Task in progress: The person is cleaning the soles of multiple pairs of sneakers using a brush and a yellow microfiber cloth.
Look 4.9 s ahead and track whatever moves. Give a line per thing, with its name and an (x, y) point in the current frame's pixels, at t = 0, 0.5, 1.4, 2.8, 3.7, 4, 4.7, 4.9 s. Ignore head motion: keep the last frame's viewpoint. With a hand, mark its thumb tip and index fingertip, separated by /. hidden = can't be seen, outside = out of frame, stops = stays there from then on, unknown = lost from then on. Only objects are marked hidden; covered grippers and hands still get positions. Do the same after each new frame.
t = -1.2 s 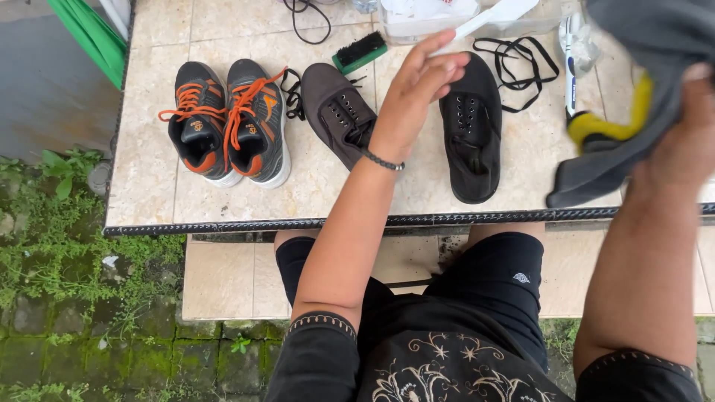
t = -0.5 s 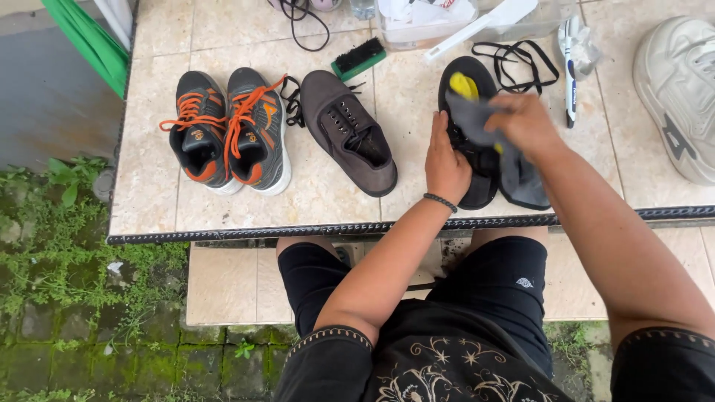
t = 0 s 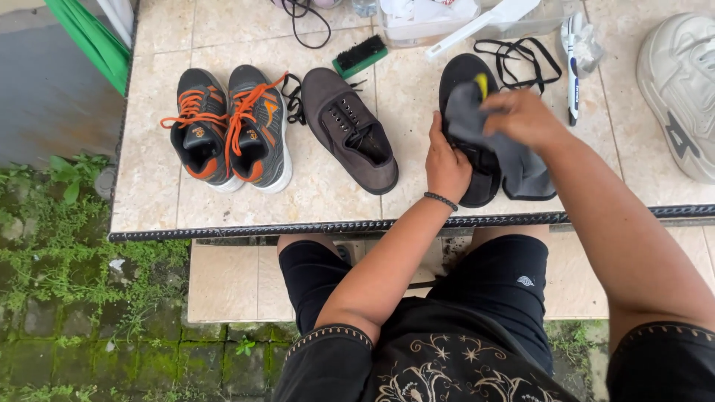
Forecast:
grey and yellow microfiber cloth: (497, 136) (525, 142) (498, 184) (523, 147) (528, 134) (570, 115) (535, 132) (520, 118)
black canvas sneaker: (470, 134) (470, 131) (469, 129) (496, 146) (496, 129) (495, 121) (480, 119) (471, 118)
left hand: (449, 152)/(434, 115) (464, 149)/(462, 128) (441, 152)/(446, 135) (494, 186)/(494, 192) (486, 189)/(489, 199) (471, 186)/(477, 201) (463, 179)/(456, 193) (458, 178)/(451, 192)
right hand: (483, 129)/(478, 108) (522, 122)/(520, 110) (504, 161)/(480, 152) (516, 138)/(490, 129) (483, 137)/(475, 129) (606, 48)/(614, 28) (520, 95)/(522, 87) (486, 109)/(486, 94)

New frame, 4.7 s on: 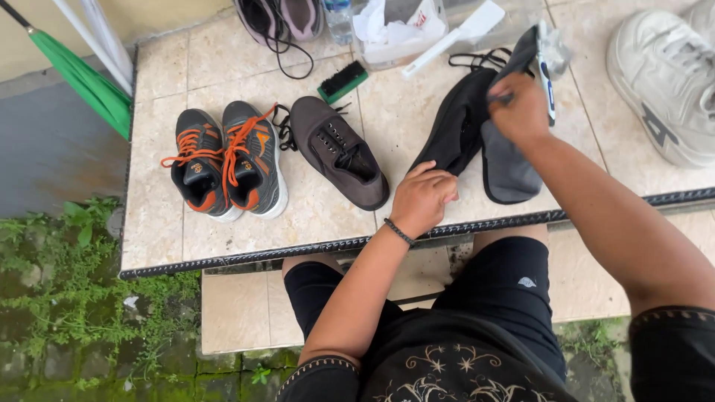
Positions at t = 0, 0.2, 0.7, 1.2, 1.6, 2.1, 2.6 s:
grey and yellow microfiber cloth: (514, 134) (496, 122) (508, 132) (463, 151) (485, 160) (484, 163) (487, 170)
black canvas sneaker: (456, 128) (447, 129) (440, 134) (433, 137) stops
left hand: (448, 187)/(443, 201) (443, 186)/(438, 200) (429, 180)/(427, 182) (434, 185)/(427, 174) (436, 175)/(426, 160) (425, 151)/(436, 140) (430, 134)/(431, 139)
right hand: (495, 100)/(494, 93) (463, 117)/(460, 104) (494, 98)/(488, 86) (465, 162)/(449, 140) (472, 124)/(463, 109) (463, 125)/(461, 113) (477, 121)/(467, 112)

